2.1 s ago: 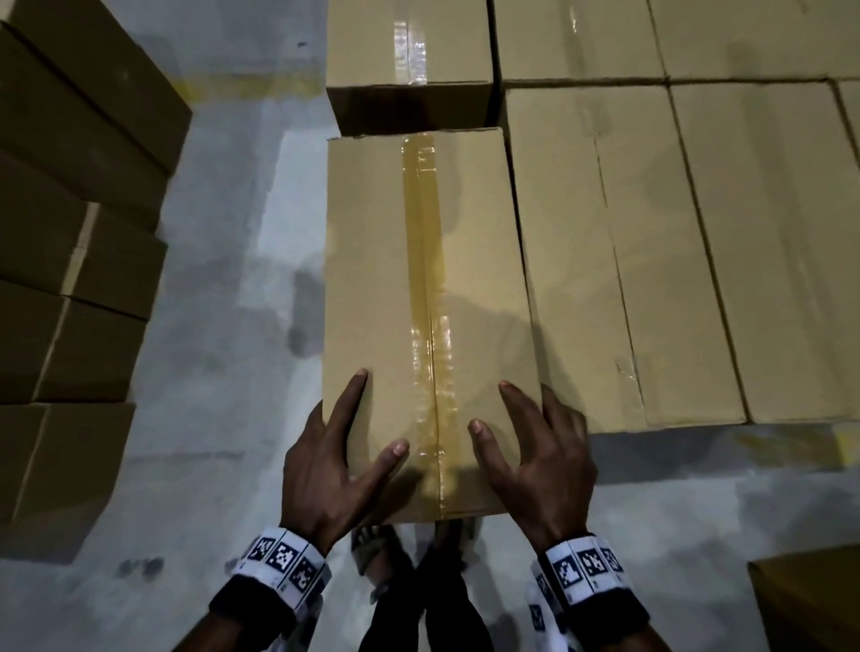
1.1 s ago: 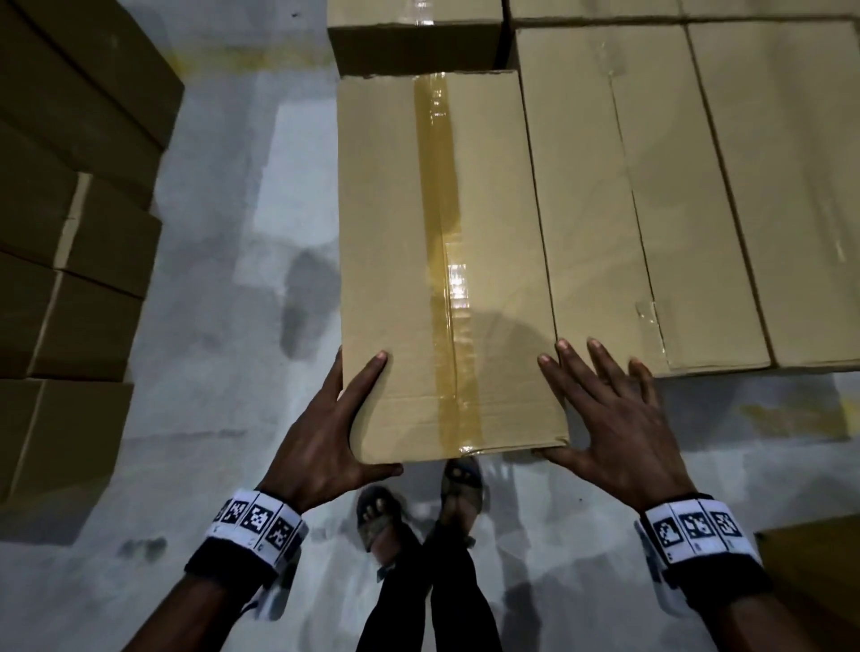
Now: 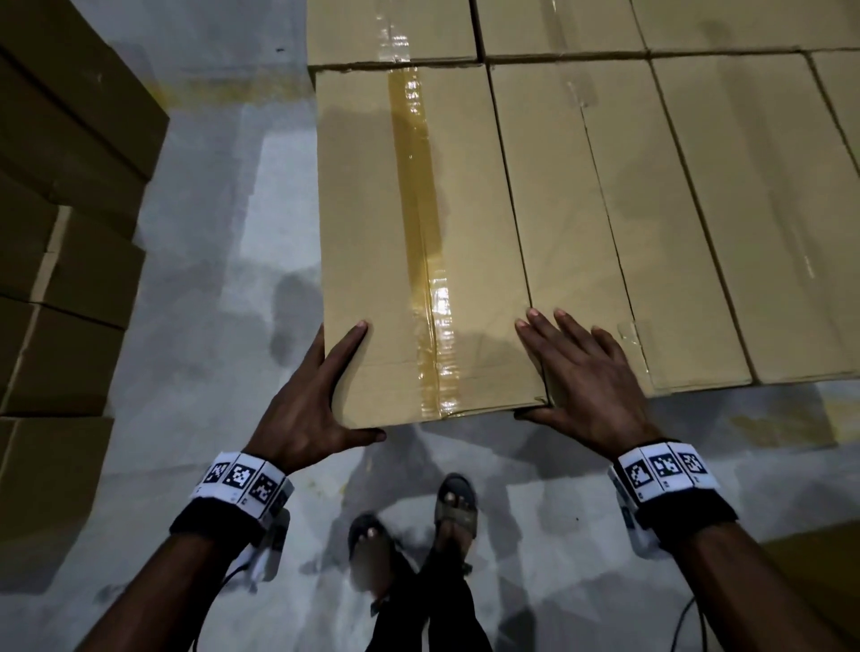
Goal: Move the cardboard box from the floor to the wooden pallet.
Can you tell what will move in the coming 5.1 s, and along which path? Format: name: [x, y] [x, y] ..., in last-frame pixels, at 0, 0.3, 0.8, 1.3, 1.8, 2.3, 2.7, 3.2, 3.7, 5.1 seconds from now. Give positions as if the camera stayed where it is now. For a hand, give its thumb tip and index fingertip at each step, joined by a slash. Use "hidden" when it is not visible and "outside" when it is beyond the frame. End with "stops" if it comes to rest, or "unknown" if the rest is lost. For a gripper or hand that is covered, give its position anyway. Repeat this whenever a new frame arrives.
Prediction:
left hand: [386, 440]/[361, 321] [386, 440]/[364, 321] [508, 435]/[507, 354] [565, 411]/[549, 328] [559, 406]/[541, 320] [569, 408]/[542, 320] [573, 407]/[545, 318] [571, 401]/[564, 327] [571, 402]/[562, 329] [662, 414]/[678, 352]
right hand: [517, 415]/[524, 319] [524, 417]/[528, 318] [691, 401]/[729, 399] [717, 362]/[651, 365] [685, 355]/[645, 356] [685, 355]/[657, 349] [689, 347]/[656, 342] [650, 351]/[631, 349] [649, 352]/[634, 358] [791, 423]/[744, 426]

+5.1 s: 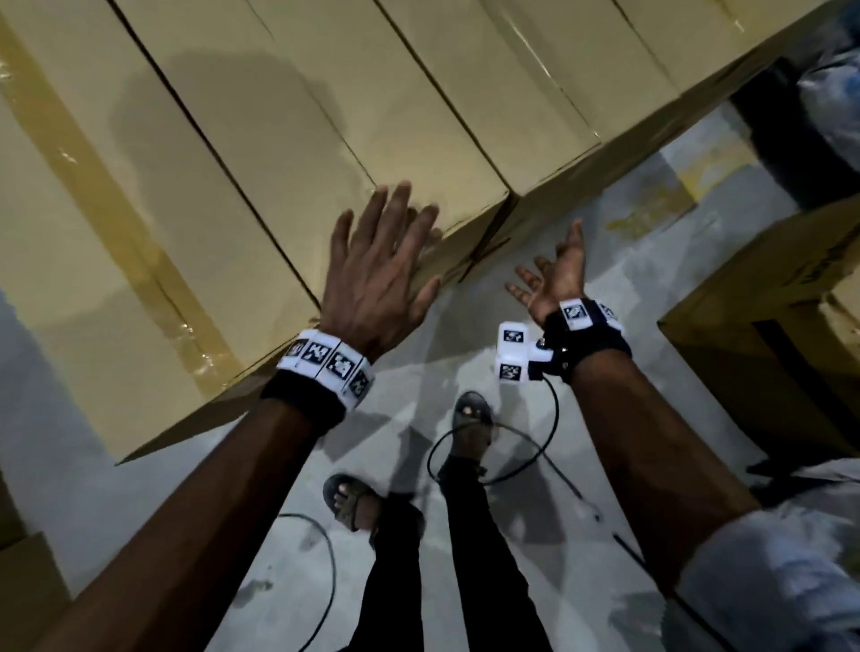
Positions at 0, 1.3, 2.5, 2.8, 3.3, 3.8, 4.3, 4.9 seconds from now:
left hand: [433, 276]/[421, 207] [495, 194]/[472, 140] [119, 359]/[79, 345] [124, 359]/[70, 346] outside outside outside outside
right hand: [569, 218]/[552, 239] [561, 194]/[549, 203] [255, 348]/[279, 331] [233, 345]/[270, 337] [105, 405]/[139, 405] outside outside outside

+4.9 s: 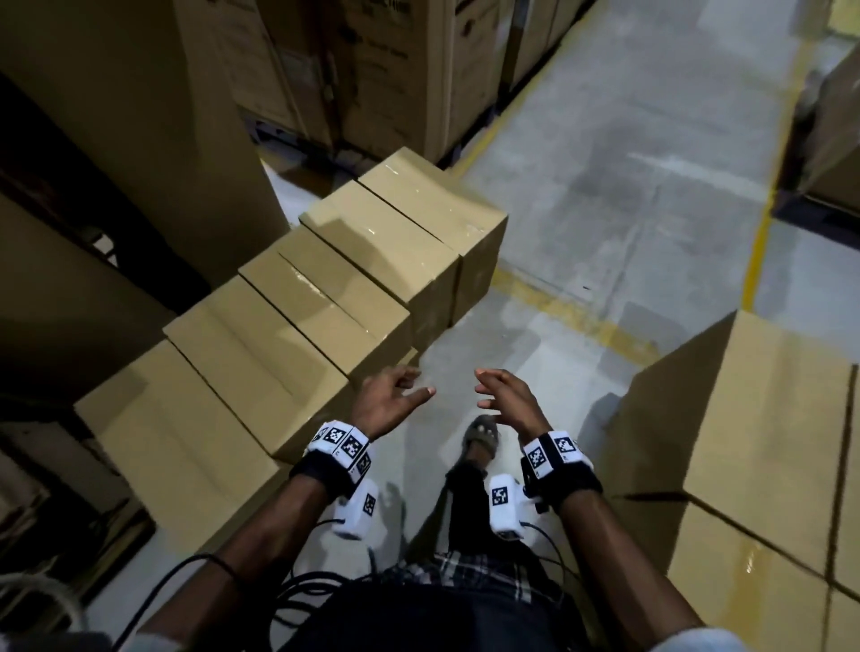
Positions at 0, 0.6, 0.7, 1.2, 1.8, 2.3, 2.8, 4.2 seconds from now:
cardboard box with wrinkled clear tape: [437, 204] [437, 204] [437, 204] [437, 204] [424, 205] [432, 199] [435, 201] outside
left hand: [437, 389]/[421, 375] [498, 229]/[480, 235] [498, 218]/[477, 230] [487, 232]/[460, 234] [477, 223]/[449, 238] [488, 211]/[461, 222] [486, 202]/[451, 208] outside
right hand: [477, 370]/[476, 376] [526, 209]/[526, 219] [529, 201]/[528, 211] [511, 196]/[515, 200] [485, 206]/[488, 200] [499, 202]/[491, 188] [486, 193]/[481, 177] outside

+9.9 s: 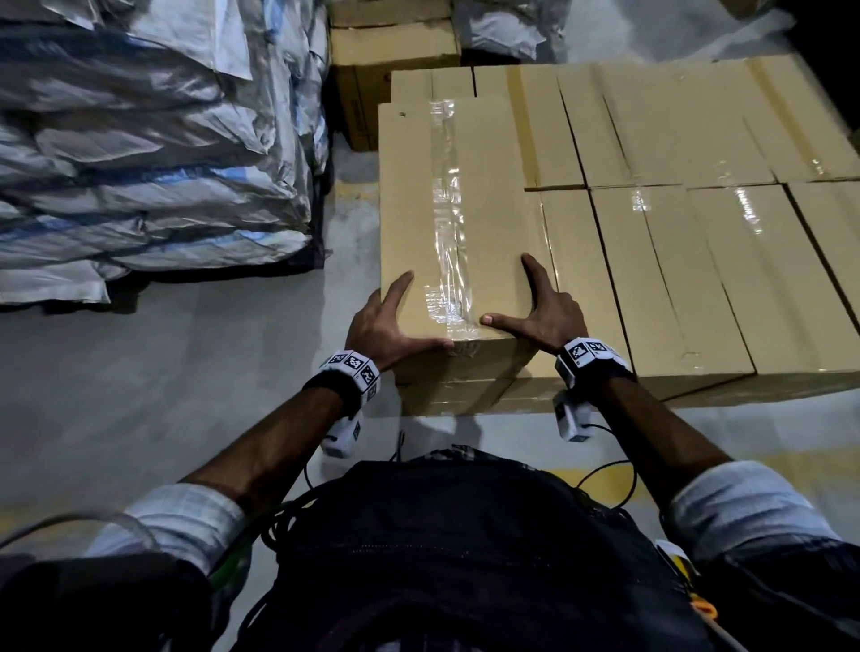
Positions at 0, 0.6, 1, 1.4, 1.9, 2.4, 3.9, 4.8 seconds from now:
cardboard box with wrinkled clear tape: [453, 218] [455, 218] [452, 217] [456, 216] [455, 216] [459, 251] [459, 251] hidden
left hand: [452, 338]/[409, 271] [452, 341]/[410, 272] [448, 341]/[406, 271] [449, 343]/[407, 271] [449, 345]/[408, 271] [419, 292]/[400, 267] outside outside
right hand: [484, 313]/[528, 253] [485, 317]/[528, 254] [481, 315]/[525, 253] [483, 316]/[525, 255] [485, 315]/[527, 255] [524, 304]/[558, 268] outside outside

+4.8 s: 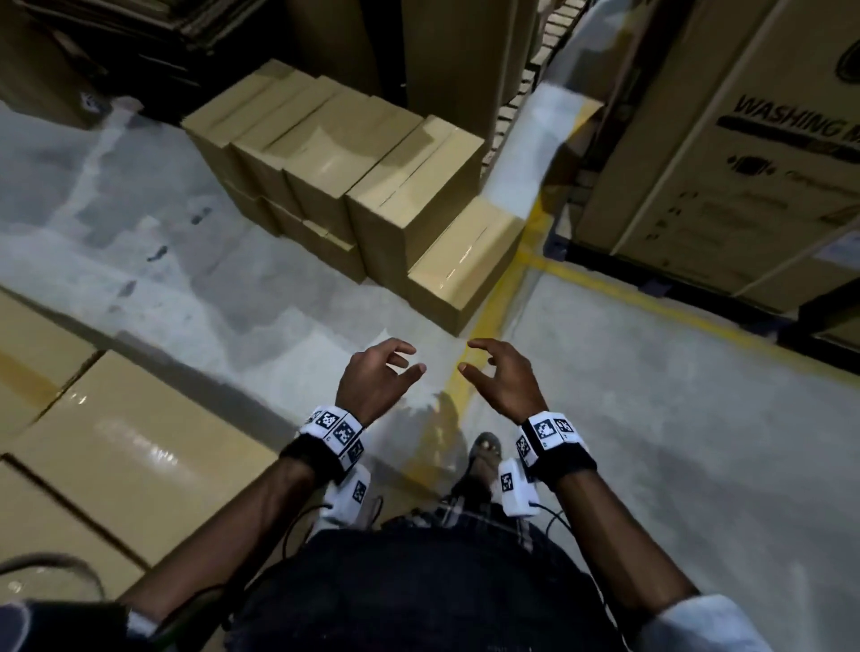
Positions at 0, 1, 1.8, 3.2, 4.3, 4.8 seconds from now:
cardboard box with clear tape: [417, 175] [417, 175] [417, 170] [438, 172] [459, 118] outside
left hand: [424, 368]/[416, 358] [370, 158]/[366, 159] [374, 200]/[360, 191] [407, 192]/[396, 189] [437, 137]/[418, 116] [425, 16]/outside
right hand: [461, 365]/[468, 345] [403, 168]/[416, 162] [391, 203]/[414, 200] [437, 187]/[454, 192] [449, 136]/[481, 122] [441, 11]/outside

